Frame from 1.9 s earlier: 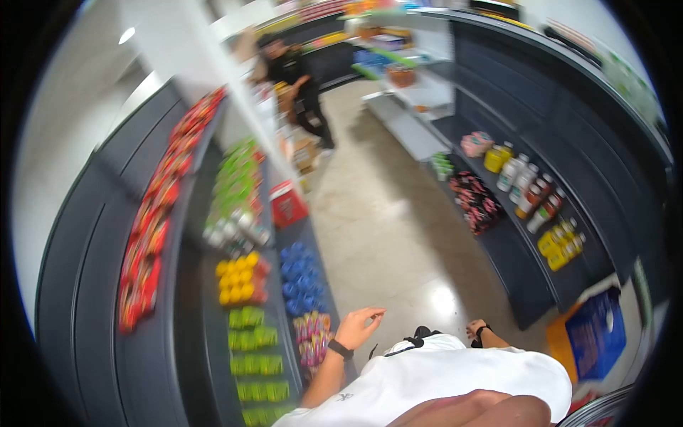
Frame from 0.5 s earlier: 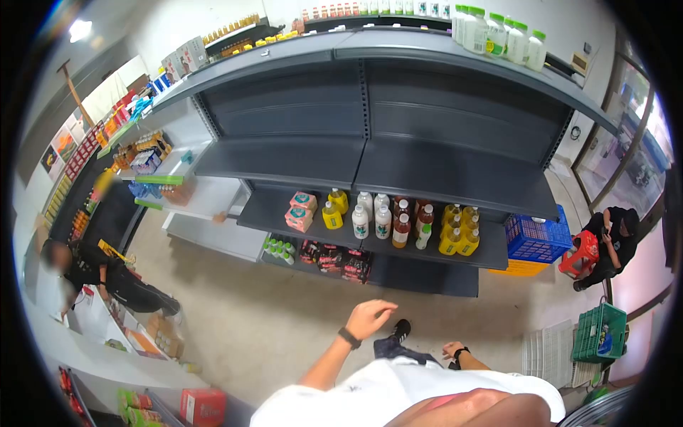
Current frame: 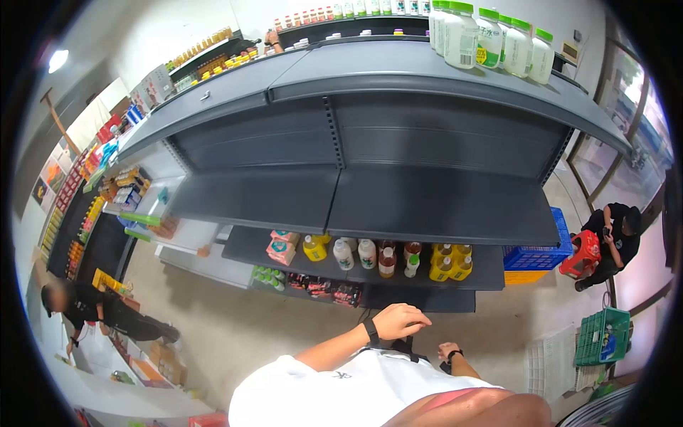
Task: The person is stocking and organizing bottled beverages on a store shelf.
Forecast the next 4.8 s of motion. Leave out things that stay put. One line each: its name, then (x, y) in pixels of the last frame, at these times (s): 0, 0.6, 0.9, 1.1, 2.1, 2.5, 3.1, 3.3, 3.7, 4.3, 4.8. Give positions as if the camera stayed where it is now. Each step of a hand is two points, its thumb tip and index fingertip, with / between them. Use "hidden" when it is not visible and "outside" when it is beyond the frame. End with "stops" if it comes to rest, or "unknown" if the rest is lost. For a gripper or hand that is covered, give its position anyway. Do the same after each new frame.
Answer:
small white bottle with green cap: (461, 37) (461, 37) (461, 37) (461, 37) (440, 39) (429, 73) (432, 295) (432, 311) (454, 343) (499, 414) outside
left hand: (420, 324)/(427, 321) (412, 281)/(420, 280) (415, 290)/(423, 289) (409, 289)/(417, 289) (365, 172)/(375, 162) (411, 131)/(392, 79) (407, 294)/(428, 283) (412, 307)/(433, 299) (436, 330)/(458, 334) (490, 403)/(508, 411) outside
right hand: (439, 346)/(437, 348) (498, 232)/(501, 231) (504, 99)/(510, 68) (463, 36)/(486, 11) (443, 47)/outside (431, 97)/(461, 35) (425, 302)/(462, 290) (426, 316)/(463, 312) (446, 346)/(478, 356) (495, 420)/outside outside

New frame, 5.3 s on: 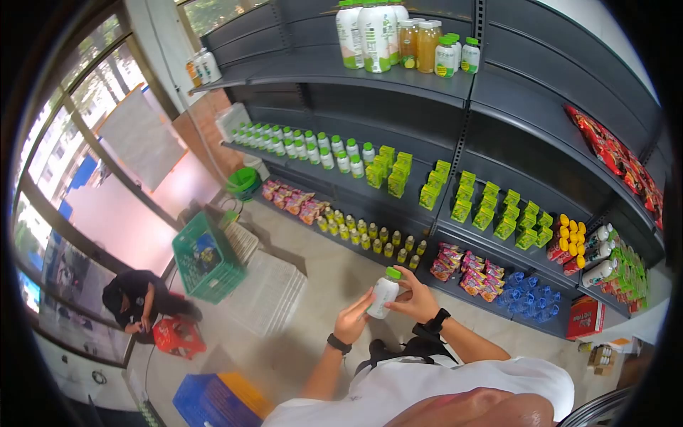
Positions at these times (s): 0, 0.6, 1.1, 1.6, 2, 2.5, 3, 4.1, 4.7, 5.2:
small white bottle with green cap: (384, 294) (441, 222) (480, 65) (467, 59) stops
left hand: (371, 313)/(375, 293) (420, 236)/(434, 220) (455, 81)/(469, 69) (462, 61)/(465, 60) (473, 102)/(484, 96) (422, 260)/(426, 264) (456, 295)/(453, 295) (501, 372)/(499, 369) (475, 423)/(470, 425) outside
right hand: (387, 307)/(397, 266) (442, 229)/(456, 199) (483, 73)/(487, 44) (465, 62)/(471, 39) (469, 61)/(482, 37) (425, 355)/(429, 352) (386, 379)/(384, 373) (401, 392)/(396, 381) (411, 409)/(406, 400) outside/(396, 425)

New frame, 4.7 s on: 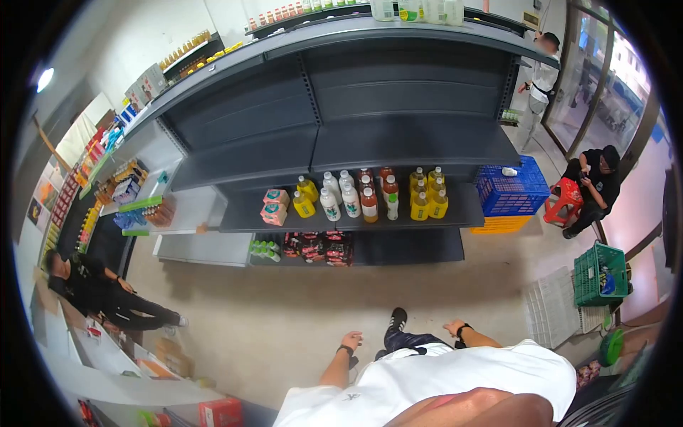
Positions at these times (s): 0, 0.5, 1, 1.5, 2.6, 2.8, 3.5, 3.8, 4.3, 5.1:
small white bottle with green cap: (410, 9) (410, 9) (410, 9) (410, 9) (389, 6) (379, 8) (385, 175) (403, 260) (442, 293) (493, 382)
left hand: (361, 337)/(363, 332) (338, 312)/(338, 314) (342, 271)/(343, 274) (348, 259)/(349, 258) (334, 234)/(335, 232) (320, 159)/(323, 153) (393, 172)/(398, 152) (394, 255)/(415, 248) (435, 293)/(458, 291) (487, 380)/(502, 386)
right hand: (440, 328)/(446, 332) (427, 299)/(432, 303) (405, 226)/(409, 231) (397, 28)/(403, 28) (388, 8)/outside (378, 12)/(378, 0) (383, 178)/(389, 160) (394, 255)/(414, 247) (434, 291)/(456, 288) (496, 382)/(504, 387)

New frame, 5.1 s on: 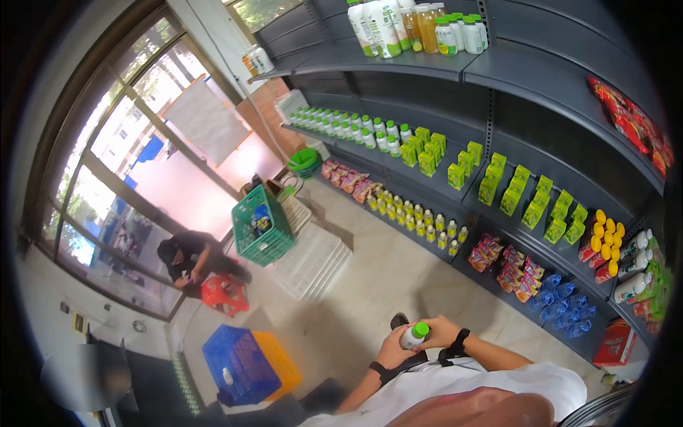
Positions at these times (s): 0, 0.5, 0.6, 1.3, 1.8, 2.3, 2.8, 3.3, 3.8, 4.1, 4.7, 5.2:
small white bottle with green cap: (414, 336) (399, 247) (403, 233) (465, 182) (483, 66) (474, 42) (468, 42) (468, 42) (468, 42) hidden hidden hidden
left hand: (418, 349)/(411, 326) (400, 257)/(400, 233) (404, 243)/(404, 217) (455, 183)/(461, 164) (455, 88)/(457, 58) (453, 66)/(451, 47) (448, 165)/(461, 164) (428, 231)/(434, 237) (474, 260)/(482, 267) (529, 328)/(530, 332) unknown
right hand: (414, 351)/(411, 327) (396, 252)/(396, 232) (399, 237)/(402, 215) (454, 184)/(471, 169) (465, 60)/(475, 41) (460, 39)/(474, 33) (485, 62)/(493, 58) (399, 314)/(401, 319) (434, 333)/(431, 334) (471, 339)/(470, 342) (496, 389)/(502, 394) outside

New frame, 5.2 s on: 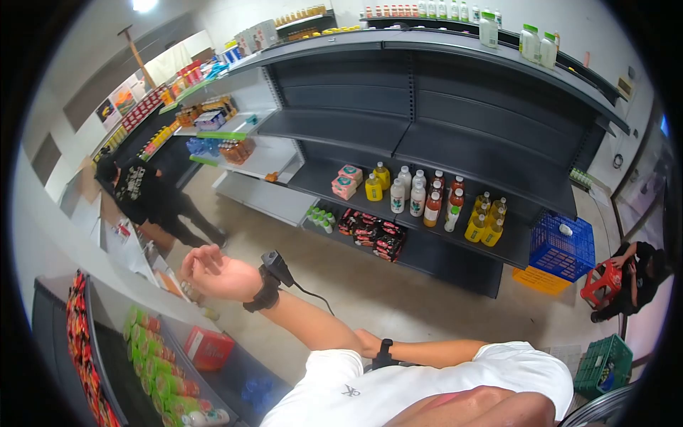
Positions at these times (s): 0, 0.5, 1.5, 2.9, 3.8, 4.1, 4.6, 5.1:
small white bottle with green cap: (529, 44) (529, 44) (529, 44) (529, 44) (504, 39) (479, 39) (483, 149) (473, 222)
left hand: (192, 265)/(189, 255) (279, 149)/(276, 145) (411, 73)/(414, 75) (447, 159)/(449, 153) (447, 101)/(448, 89) (469, 65)/(455, 37) (484, 145)/(489, 127) (471, 221)/(488, 213)
right hand: (344, 347)/(340, 345) (375, 271)/(368, 266) (458, 200)/(458, 198) (533, 31)/(538, 22) (502, 43)/(501, 24) (479, 48)/(475, 31) (481, 148)/(488, 131) (525, 237)/(518, 235)

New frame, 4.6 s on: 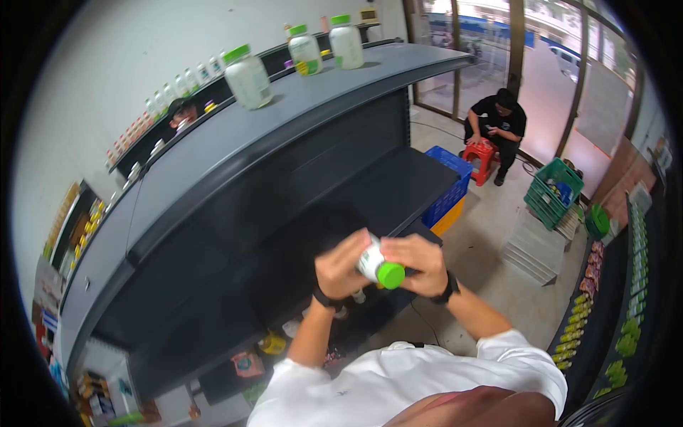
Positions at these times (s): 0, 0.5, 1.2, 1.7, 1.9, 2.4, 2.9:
small white bottle with green cap: (378, 265) (419, 313) (492, 317) (550, 334) (560, 339) (595, 318) (622, 334)
left hand: (379, 261)/(369, 238) (426, 323)/(426, 295) (501, 332)/(510, 304) (554, 349)/(569, 328) (563, 351)/(576, 334) (598, 325)/(609, 314) (617, 341)/(626, 335)
right hand: (387, 277)/(384, 254) (510, 297)/(501, 302) (578, 337)/(571, 339) (622, 372)/(617, 368) unknown

